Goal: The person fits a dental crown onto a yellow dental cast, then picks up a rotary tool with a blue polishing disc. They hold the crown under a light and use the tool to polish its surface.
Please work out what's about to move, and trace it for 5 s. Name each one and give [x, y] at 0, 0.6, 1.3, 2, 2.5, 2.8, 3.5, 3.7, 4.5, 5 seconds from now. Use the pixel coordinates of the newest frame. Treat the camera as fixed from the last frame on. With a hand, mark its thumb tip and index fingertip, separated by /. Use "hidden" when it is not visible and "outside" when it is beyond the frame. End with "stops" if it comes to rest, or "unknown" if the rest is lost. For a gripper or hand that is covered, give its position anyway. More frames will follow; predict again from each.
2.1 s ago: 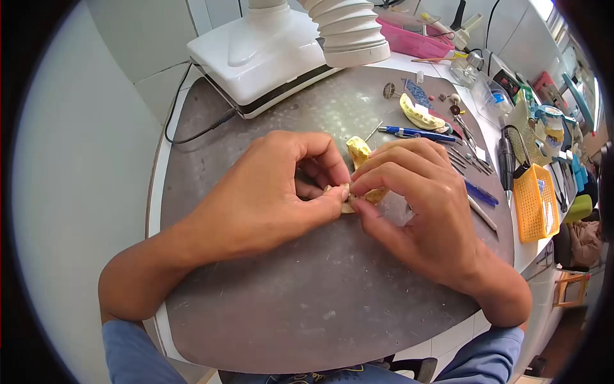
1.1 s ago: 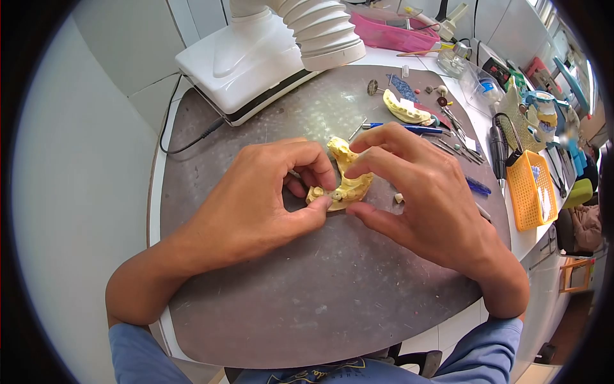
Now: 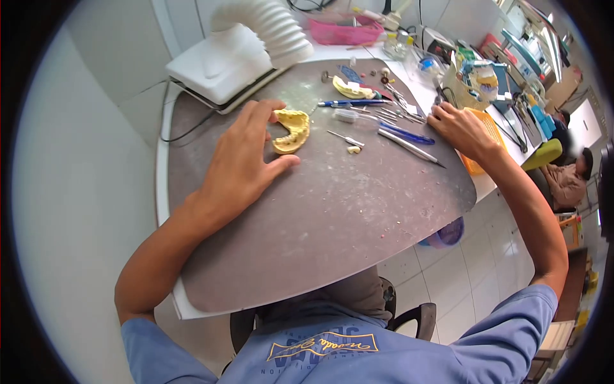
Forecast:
rotary tool handpiece: [438, 106] [474, 115] [508, 68] [459, 109] [462, 136] [456, 129] [444, 125] [445, 125] [448, 127] [453, 133]
blue polishing disc: hidden hidden hidden hidden hidden [393, 80] [419, 78] [421, 80] [430, 82] [428, 93]
thin metal bur: hidden hidden [544, 37] [414, 29] hidden hidden hidden hidden hidden hidden
left hand: [285, 156]/[280, 113] [244, 242]/[242, 212] [495, 130]/[496, 108] [424, 12]/[420, 18] [378, 98]/[376, 88] [393, 88]/[392, 78] [425, 62]/[418, 67] [428, 63]/[420, 67] [435, 66]/[429, 68] [441, 95]/[437, 83]
right hand: [444, 130]/[435, 118] [482, 118]/[482, 103] [520, 107]/[516, 79] [458, 119]/[456, 101] [459, 144]/[456, 129] [453, 139]/[453, 124] [441, 136]/[441, 114] [441, 138]/[441, 114] [443, 140]/[445, 113] [444, 148]/[449, 112]

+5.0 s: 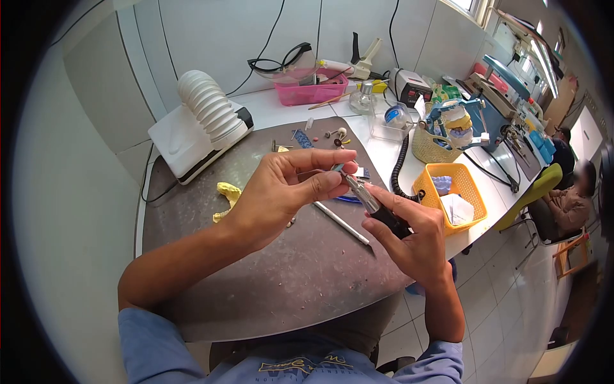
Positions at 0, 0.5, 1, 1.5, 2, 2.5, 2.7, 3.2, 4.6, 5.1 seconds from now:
yellow dental cast: [230, 198] [230, 198] [230, 198] [230, 198] [230, 198] [230, 198] [230, 198] [230, 198] [264, 200] [264, 215]
rotary tool handpiece: [375, 208] [371, 213] [359, 195] [354, 193] [356, 210] [369, 210] [371, 214] [357, 215] [278, 213] [272, 231]
blue polishing disc: [338, 169] [324, 173] [311, 160] [308, 134] [329, 183] [354, 182] [354, 187] [333, 194] [244, 220] [233, 238]
white dust extractor with hose and light: [199, 132] [199, 132] [199, 132] [199, 132] [197, 129] [200, 133] [198, 135] [195, 156] stops
left hand: [341, 174]/[352, 154] [324, 183]/[333, 162] [367, 239]/[367, 215] [373, 244]/[374, 228] [194, 185]/[197, 146] [196, 173]/[195, 132] [191, 174]/[192, 134] [176, 199]/[169, 173] [250, 196]/[256, 174] [252, 206]/[257, 192]
right hand: [365, 225]/[370, 184] [364, 228]/[362, 189] [354, 213]/[350, 175] [340, 192]/[333, 187] [331, 219]/[349, 211] [342, 217]/[358, 215] [343, 225]/[359, 217] [340, 224]/[354, 214] [288, 219]/[265, 191] [284, 224]/[275, 210]

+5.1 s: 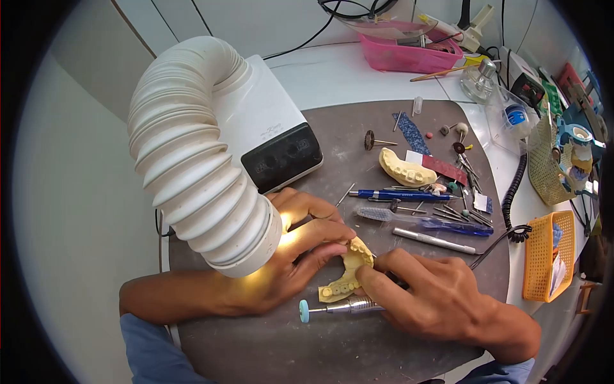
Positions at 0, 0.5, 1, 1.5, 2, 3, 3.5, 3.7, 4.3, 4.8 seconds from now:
yellow dental cast: [353, 271] [365, 256] [358, 258] stops
rotary tool handpiece: [365, 306] [379, 302] [392, 312] [409, 306] [385, 230] [381, 254] stops
blue polishing disc: [304, 311] [329, 308] [341, 320] [381, 306] [359, 217] [352, 252] [348, 255] [346, 254] [346, 261] [345, 254]
small dental crown: [353, 245] hidden hidden hidden hidden [309, 261] stops
left hand: [335, 254]/[348, 238] [293, 267]/[314, 252] [278, 231]/[281, 223] [311, 275]/[323, 267] [297, 262]/[309, 236] [301, 273]/[310, 240] [300, 276]/[308, 247] stops
right hand: [382, 291]/[374, 275] [389, 299]/[380, 266] [396, 310]/[389, 275] [383, 319]/[398, 278] [351, 250]/[384, 229] [326, 275]/[391, 261] stops

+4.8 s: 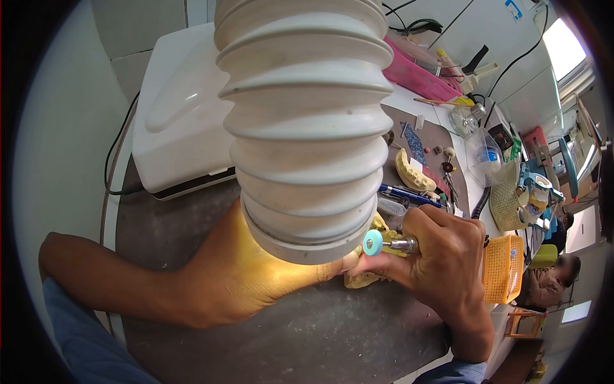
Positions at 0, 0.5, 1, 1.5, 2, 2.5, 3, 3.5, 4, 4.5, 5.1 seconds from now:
rotary tool handpiece: [410, 245] [407, 252] [408, 250] [410, 247] [409, 250] [409, 251] [409, 249] [403, 313] [430, 267] [412, 250] [409, 252]
blue polishing disc: [372, 243] [369, 255] [370, 251] [372, 246] [370, 251] [370, 254] [370, 250] [367, 343] [404, 282] [380, 248] [374, 249]
left hand: [355, 266]/[346, 231] [350, 266]/[344, 238] [353, 266]/[344, 221] [352, 270]/[343, 224] [352, 266]/[344, 240] [350, 266]/[343, 248] [353, 266]/[345, 242] [358, 260]/[348, 224] [354, 260]/[349, 223] [356, 264]/[347, 235] [355, 262]/[347, 231]
right hand: [348, 269]/[420, 252] [349, 273]/[416, 249] [348, 272]/[417, 252] [348, 271]/[421, 253] [349, 275]/[421, 251] [350, 276]/[423, 250] [348, 273]/[420, 253] [373, 284]/[364, 250] [391, 241]/[410, 230] [349, 279]/[421, 251] [346, 278]/[417, 254]

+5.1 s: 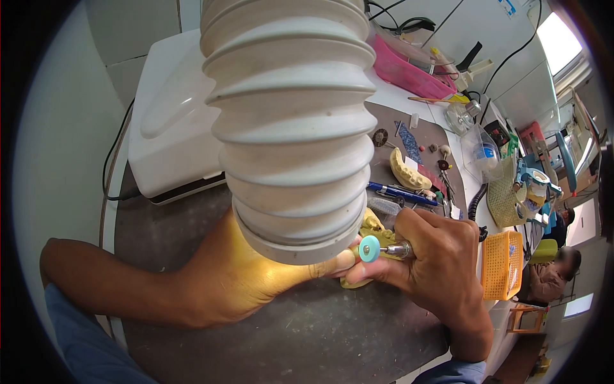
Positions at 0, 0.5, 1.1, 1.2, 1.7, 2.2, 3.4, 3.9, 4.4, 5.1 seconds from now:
blue polishing disc: [369, 249] [365, 251] [368, 253] [367, 256] [372, 247] [369, 257] [372, 258] [384, 249] [371, 248] [371, 250]
left hand: [349, 261]/[341, 231] [334, 258]/[346, 238] [347, 261]/[341, 245] [346, 264]/[343, 249] [348, 265]/[348, 246] [338, 260]/[350, 245] [348, 261]/[350, 248] [346, 260]/[346, 241] stops

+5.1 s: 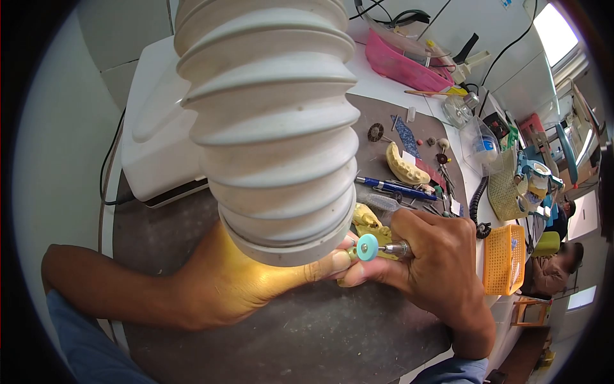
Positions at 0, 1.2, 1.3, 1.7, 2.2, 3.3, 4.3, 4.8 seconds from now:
blue polishing disc: [367, 248] [367, 257] [369, 257] [364, 264] [378, 251] [375, 247] [371, 256] [371, 257]
left hand: [342, 262]/[339, 238] [331, 264]/[346, 247] [332, 260]/[345, 244] [335, 260]/[348, 249] [337, 260]/[346, 241] [341, 253]/[345, 246] stops
right hand: [340, 283]/[409, 252] [341, 288]/[402, 250] [343, 291]/[404, 250] [338, 296]/[398, 252] [343, 288]/[414, 253] [341, 287]/[415, 252] [338, 291]/[412, 256] [341, 292]/[414, 254]

